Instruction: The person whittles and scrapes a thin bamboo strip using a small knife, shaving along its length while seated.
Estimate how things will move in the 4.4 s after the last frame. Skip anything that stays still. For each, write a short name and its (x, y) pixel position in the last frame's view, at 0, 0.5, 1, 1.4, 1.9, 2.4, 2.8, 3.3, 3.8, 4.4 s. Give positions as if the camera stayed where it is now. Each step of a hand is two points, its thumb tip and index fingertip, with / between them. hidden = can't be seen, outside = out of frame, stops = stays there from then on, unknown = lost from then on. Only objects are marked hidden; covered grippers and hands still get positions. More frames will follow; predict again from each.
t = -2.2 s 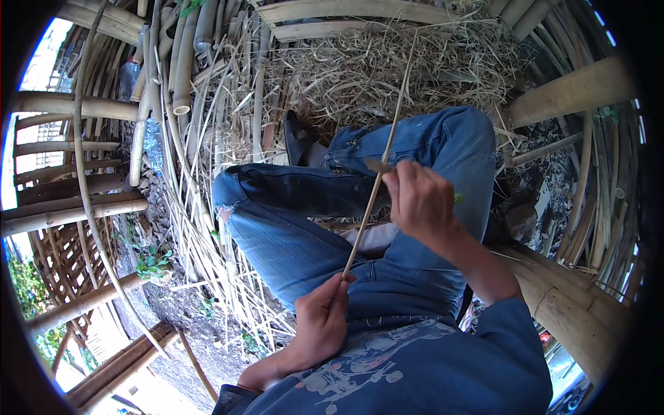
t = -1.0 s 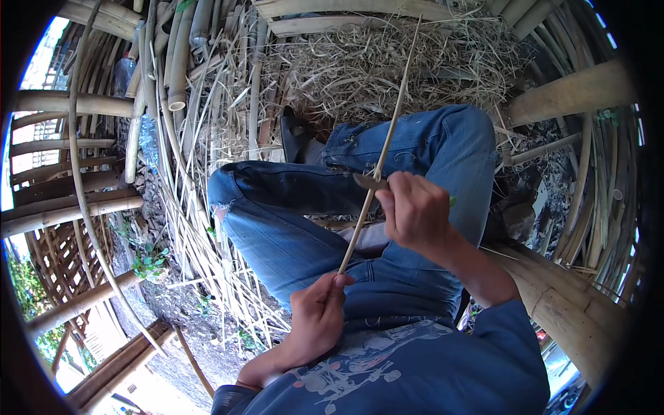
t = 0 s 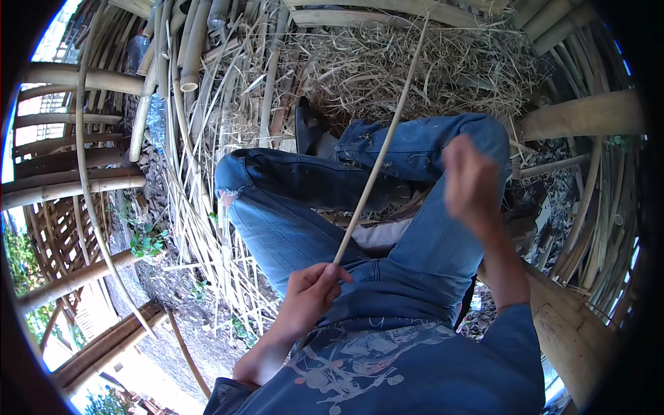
thin bamboo strip: (383, 151) (402, 163) (401, 158) (404, 158) (394, 157) (391, 156) (401, 153) (393, 161) (398, 165) (406, 181)
small knife with green handle: (456, 166) (402, 195) (381, 223) (370, 247) (381, 223) (381, 222) (363, 246) (394, 198) (401, 190) (456, 125)
left hand: (332, 265)/(348, 279) (350, 263)/(363, 285) (349, 262)/(362, 282) (347, 263)/(361, 281) (345, 263)/(358, 280) (345, 262)/(355, 275) (345, 265)/(354, 275) (346, 267)/(357, 281) (349, 271)/(359, 283) (339, 296)/(349, 306)
right hand: (451, 149)/(454, 155) (390, 199)/(408, 203) (380, 225)/(395, 228) (372, 239)/(386, 242) (376, 225)/(392, 228) (370, 232)/(386, 235) (362, 248)/(380, 248) (384, 212)/(398, 216) (392, 198)/(408, 205) (436, 137)/(446, 147)

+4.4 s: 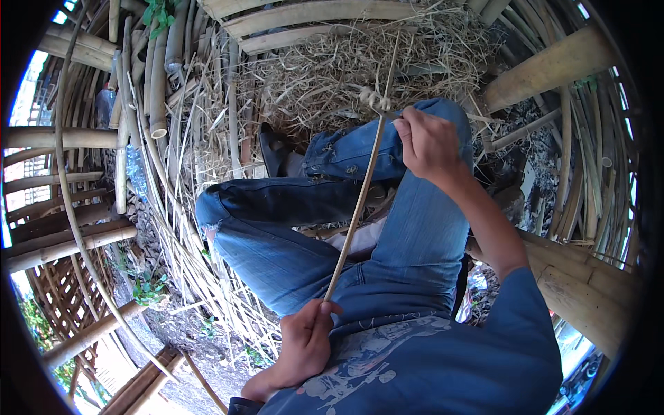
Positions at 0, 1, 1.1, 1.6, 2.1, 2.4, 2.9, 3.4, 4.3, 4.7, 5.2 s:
thin bamboo strip: (366, 183) (370, 177) (366, 175) (353, 158) (390, 154) (387, 160) (406, 160) (415, 162) (398, 173) (391, 196) (344, 159)
small knife with green handle: (403, 118) (408, 117) (393, 127) (415, 123) (337, 280) (350, 264) (346, 285) (354, 286) (380, 236) (417, 161) (353, 241)
left hand: (325, 304)/(338, 312) (322, 301)/(334, 309) (322, 301)/(334, 310) (313, 290)/(329, 300) (329, 269)/(342, 292) (328, 275)/(340, 304) (338, 283)/(347, 307) (341, 289)/(349, 312) (335, 283)/(344, 317) (331, 299)/(339, 331) (313, 263)/(330, 294)
right hand: (385, 134)/(399, 142) (390, 127)/(405, 128) (385, 132)/(400, 133) (411, 127)/(418, 137) (337, 281)/(338, 291) (346, 265)/(346, 276) (345, 284)/(340, 288) (354, 282)/(351, 289) (380, 235)/(378, 245) (420, 152)/(422, 170) (360, 236)/(360, 244)

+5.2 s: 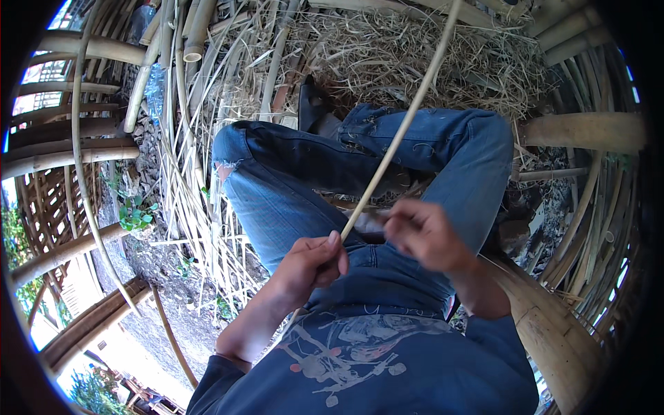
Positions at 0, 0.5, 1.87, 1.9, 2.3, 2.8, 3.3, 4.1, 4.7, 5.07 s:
thin bamboo strip: (399, 135) (444, 142) (420, 127) (418, 128) (433, 133) (437, 134) (441, 135) (449, 174) (405, 137) (425, 128)
small knife with green handle: (384, 221) (364, 251) (378, 232) (377, 232) (385, 235) (410, 215) (417, 209) (493, 130) (497, 149) (381, 223)
left hand: (334, 232)/(342, 270) (356, 233)/(353, 275) (358, 232)/(367, 253) (357, 232)/(367, 252) (361, 241)/(367, 263) (368, 240)/(373, 271) (367, 243)/(370, 274) (353, 283)/(353, 308) (333, 256)/(338, 281) (353, 239)/(356, 267)
right hand: (393, 218)/(389, 226) (366, 251)/(357, 248) (370, 239)/(390, 228) (369, 241)/(389, 229) (376, 249)/(396, 229) (401, 230)/(415, 210) (414, 205)/(425, 194) (492, 125)/(494, 133) (497, 137)/(487, 144) (372, 227)/(396, 227)

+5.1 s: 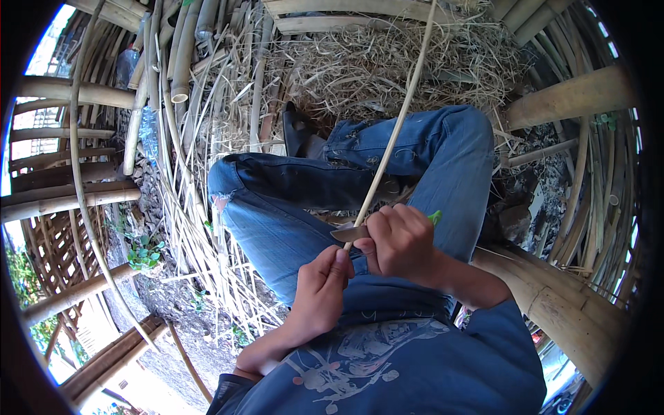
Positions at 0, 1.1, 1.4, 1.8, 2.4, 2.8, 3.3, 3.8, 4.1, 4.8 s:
thin bamboo strip: (394, 135) (399, 145) (410, 164) (413, 167) (416, 182) (401, 168) (421, 189) (366, 151) (363, 127) (428, 139)
small knife with green handle: (365, 231) (447, 155) (441, 143) (456, 127) (472, 105) (464, 125) (485, 94) (510, 119) (489, 134) (416, 183)
left hand: (342, 250)/(350, 275) (334, 274)/(338, 300) (336, 294)/(336, 319) (335, 294)/(338, 319) (337, 296)/(340, 320) (331, 291)/(334, 315) (328, 311)/(328, 334) (313, 282)/(322, 303) (318, 248)/(333, 269) (357, 246)/(369, 257)
right hand: (356, 235)/(382, 232) (448, 143)/(445, 149) (441, 137)/(450, 146) (450, 126)/(461, 135) (463, 112)/(472, 122) (463, 120)/(462, 132) (475, 100)/(478, 117) (518, 105)/(505, 118) (496, 133)/(484, 143) (394, 187)/(391, 190)

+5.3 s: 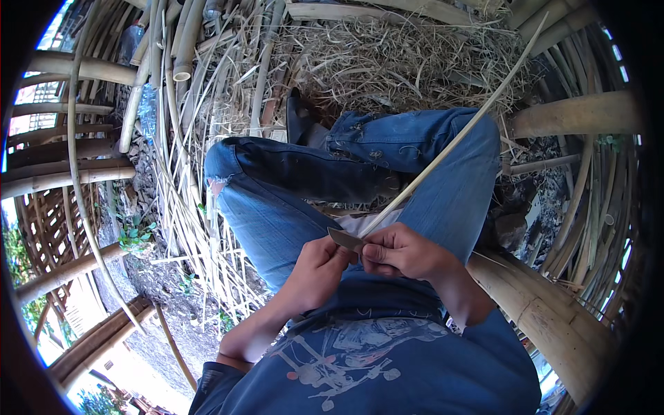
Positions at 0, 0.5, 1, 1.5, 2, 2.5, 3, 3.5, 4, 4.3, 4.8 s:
thin bamboo strip: (447, 149) (439, 151) (427, 140) (425, 154) (439, 153) (443, 154) (417, 169) (420, 149) (433, 149) (429, 149) (424, 152)
small knife with green handle: (362, 246) (378, 233) (365, 241) (420, 178) (351, 253) (351, 245) (414, 180) (352, 244) (346, 252) (351, 249) (344, 251)
left hand: (349, 242)/(356, 255) (342, 245)/(338, 269) (335, 244)/(337, 267) (331, 256)/(331, 280) (339, 256)/(344, 266) (340, 254)/(342, 259) (330, 255)/(330, 254) (329, 252)/(328, 246) (332, 260)/(333, 258) (333, 258)/(337, 258) (327, 260)/(330, 256)
right hand: (363, 247)/(367, 265) (374, 240)/(379, 256) (371, 239)/(375, 259) (409, 191)/(410, 218) (355, 247)/(362, 268) (355, 242)/(360, 263) (402, 191)/(399, 216) (351, 244)/(358, 264) (350, 250)/(359, 272) (355, 246)/(360, 265) (347, 249)/(355, 270)

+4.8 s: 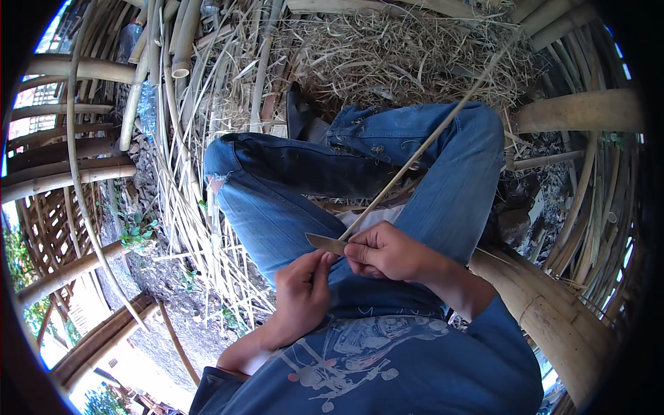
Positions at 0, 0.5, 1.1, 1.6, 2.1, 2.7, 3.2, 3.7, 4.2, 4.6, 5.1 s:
thin bamboo strip: (425, 146) (401, 148) (397, 151) (407, 150) (407, 162) (384, 128) (401, 133) (405, 144) (397, 134) (406, 136) (394, 137)
small knife with green handle: (344, 249) (400, 175) (382, 202) (451, 142) (477, 124) (385, 192) (362, 225) (443, 131) (367, 222) (364, 230) (384, 196)
left hand: (327, 258)/(330, 254) (322, 261)/(324, 258) (323, 262)/(324, 262) (319, 262)/(320, 260) (302, 276)/(306, 276) (310, 246)/(319, 253) (321, 251)/(326, 257) (315, 260)/(322, 270) (320, 252)/(330, 269) stops
right hand: (347, 247)/(356, 267) (396, 193)/(396, 214) (381, 202)/(386, 226) (449, 139)/(445, 163) (480, 113)/(479, 132) (385, 198)/(389, 207) (352, 232)/(373, 232) (439, 137)/(438, 160) (357, 227)/(382, 221) (352, 235)/(374, 231) (374, 205)/(393, 206)

